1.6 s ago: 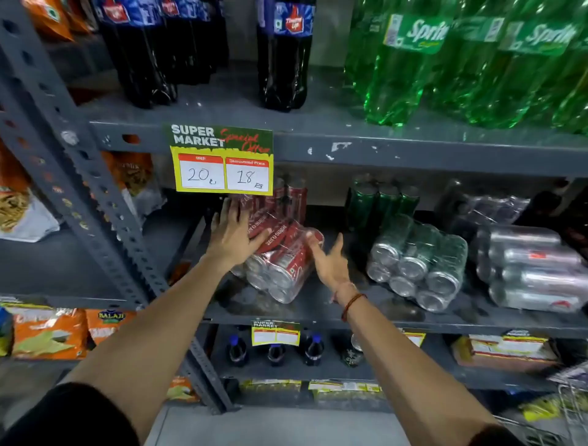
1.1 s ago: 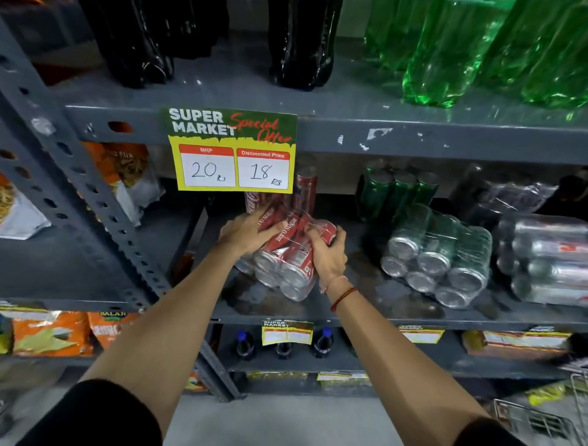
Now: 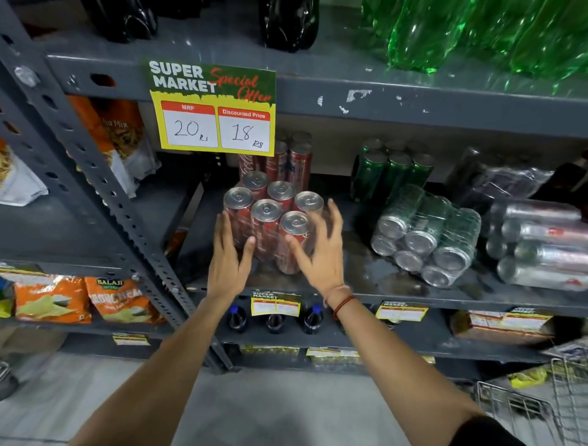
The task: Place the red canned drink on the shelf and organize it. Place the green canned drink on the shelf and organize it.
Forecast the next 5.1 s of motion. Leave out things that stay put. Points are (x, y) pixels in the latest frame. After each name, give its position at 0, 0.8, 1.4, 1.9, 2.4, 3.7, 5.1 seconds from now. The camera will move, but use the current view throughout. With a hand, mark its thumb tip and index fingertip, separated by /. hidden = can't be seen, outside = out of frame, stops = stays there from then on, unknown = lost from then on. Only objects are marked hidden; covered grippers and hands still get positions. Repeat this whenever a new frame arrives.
red Coca-Cola can six-pack: (271, 225) (267, 220) (263, 220) (267, 217) (269, 218) (228, 220) (228, 220)
left hand: (254, 237)/(224, 210) (259, 210)/(265, 189) (299, 228)/(250, 208) (242, 233)/(248, 186) (297, 206)/(283, 171) (410, 254)/(394, 219) (455, 244)/(409, 219)
right hand: (287, 235)/(304, 211) (264, 235)/(283, 212) (271, 194)/(273, 173) (273, 206)/(305, 192) (367, 193)/(396, 182) (433, 261)/(458, 234) (423, 193)/(418, 182)

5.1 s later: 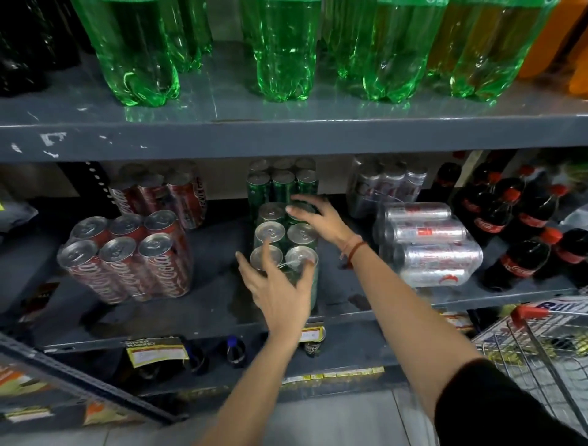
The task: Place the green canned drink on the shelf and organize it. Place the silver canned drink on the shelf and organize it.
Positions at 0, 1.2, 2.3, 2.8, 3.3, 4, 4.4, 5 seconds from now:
green can six-pack: (285, 253) (293, 253) (299, 242) stops
silver Diet Coke can six-pack: (428, 244) (428, 244) (419, 246) (407, 248) (408, 251) (414, 247) (415, 247) (414, 238)
left hand: (313, 261)/(271, 241) (314, 215)/(294, 179) (441, 219)/(419, 196) (407, 247)/(371, 213) (410, 240)/(374, 215) (427, 228)/(419, 206) (475, 269)/(413, 234) (406, 260)/(374, 199)
right hand: (286, 212)/(289, 200) (341, 220)/(364, 208) (456, 232)/(461, 246) (433, 252)/(451, 228) (456, 239)/(461, 217) (422, 245)/(447, 234) (420, 210)/(418, 202) (443, 227)/(452, 207)

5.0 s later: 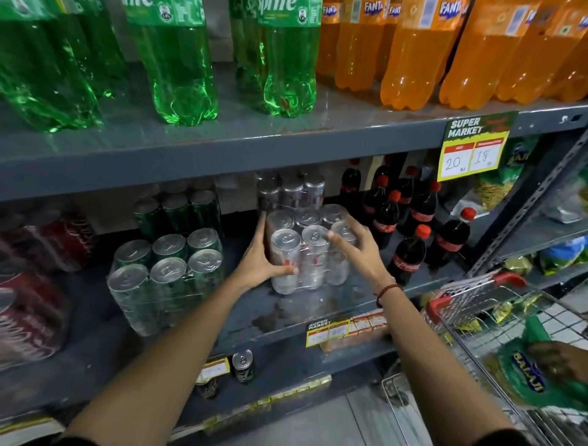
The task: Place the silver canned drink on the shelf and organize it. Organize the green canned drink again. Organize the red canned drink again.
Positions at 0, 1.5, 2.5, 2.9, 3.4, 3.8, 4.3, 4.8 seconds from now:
red Coca-Cola can six-pack: (29, 317) (29, 317) (29, 317) (29, 317) (29, 317) (29, 317) (29, 317) (64, 301)
green can six-pack: (167, 279) (167, 279) (165, 285) (168, 283) (165, 305) (164, 311) (159, 311) (159, 311)
silver Diet Coke can six-pack: (311, 248) (319, 268) (334, 262) stops
left hand: (299, 274)/(267, 215) (307, 312)/(268, 256) (163, 300)/(133, 241) (159, 310)/(142, 253) (153, 333)/(139, 269) (152, 341)/(136, 275) (89, 338)/(57, 255) outside
right hand: (328, 235)/(340, 214) (349, 290)/(346, 237) (188, 301)/(199, 237) (185, 301)/(197, 245) (184, 323)/(196, 260) (184, 330)/(198, 266) (126, 319)/(158, 238) outside

